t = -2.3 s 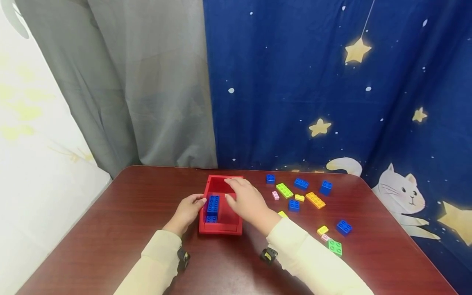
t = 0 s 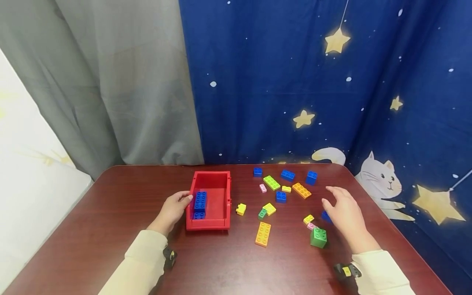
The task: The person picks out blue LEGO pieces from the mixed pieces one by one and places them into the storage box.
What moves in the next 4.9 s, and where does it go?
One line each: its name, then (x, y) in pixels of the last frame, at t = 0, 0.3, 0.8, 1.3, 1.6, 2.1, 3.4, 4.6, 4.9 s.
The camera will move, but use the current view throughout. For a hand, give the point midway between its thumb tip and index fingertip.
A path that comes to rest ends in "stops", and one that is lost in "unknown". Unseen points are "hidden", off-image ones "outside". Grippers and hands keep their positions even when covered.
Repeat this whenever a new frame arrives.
blue square LEGO brick: (326, 216) (326, 216) (327, 215) (328, 213) (328, 214) (329, 215) (327, 203) (269, 195) (259, 194)
right hand: (322, 195) (327, 204) (327, 212) (328, 215) (328, 217) (328, 217) (326, 206) (269, 198) (258, 197)

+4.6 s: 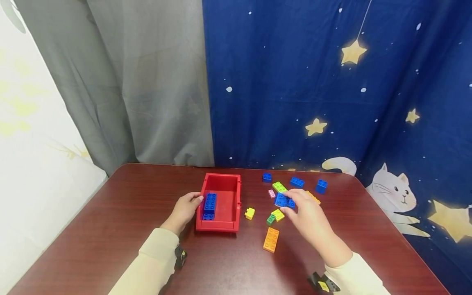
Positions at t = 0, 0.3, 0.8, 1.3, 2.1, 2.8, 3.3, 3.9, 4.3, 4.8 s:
blue square LEGO brick: (282, 200) (272, 198) (254, 195) (238, 190) (227, 187) (222, 185) (219, 185) (216, 186) stops
right hand: (279, 203) (268, 201) (249, 197) (234, 192) (223, 189) (218, 186) (215, 186) (213, 186) stops

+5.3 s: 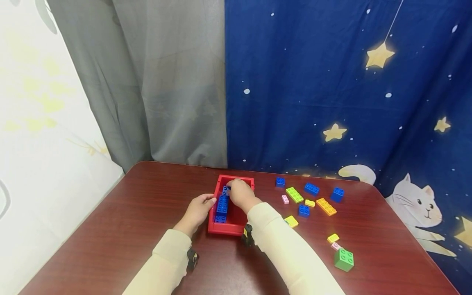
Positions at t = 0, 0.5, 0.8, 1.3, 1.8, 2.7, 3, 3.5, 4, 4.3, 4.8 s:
right hand: (223, 189) (220, 190) (219, 191) (220, 195) (222, 196) (221, 197) (220, 194) (227, 183) (253, 180) (269, 180) (286, 187)

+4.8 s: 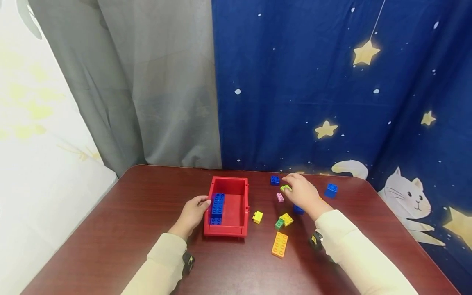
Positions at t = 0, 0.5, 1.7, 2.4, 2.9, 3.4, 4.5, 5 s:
blue square LEGO brick: (298, 210) (298, 210) (298, 210) (296, 206) (290, 199) (281, 197) (245, 204) (234, 210)
right hand: (280, 185) (288, 200) (294, 212) (292, 207) (286, 201) (276, 198) (240, 206) (229, 212)

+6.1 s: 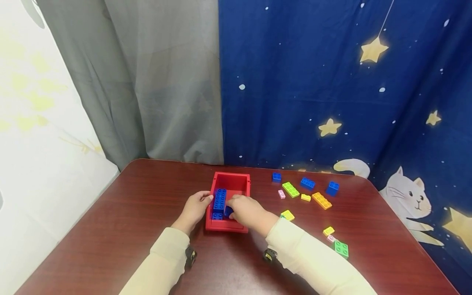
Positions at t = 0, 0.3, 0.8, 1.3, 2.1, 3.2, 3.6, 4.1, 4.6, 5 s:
right hand: (223, 213) (223, 215) (224, 217) (222, 217) (223, 220) (225, 208) (232, 195) (245, 181) (262, 172) (269, 173)

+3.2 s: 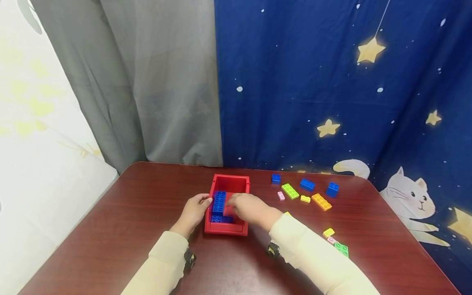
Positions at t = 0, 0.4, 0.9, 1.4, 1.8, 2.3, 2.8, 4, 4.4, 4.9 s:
right hand: (224, 210) (231, 197) (244, 182) (261, 173) (268, 174) (271, 177) (273, 181) (271, 180) (271, 180) (270, 176)

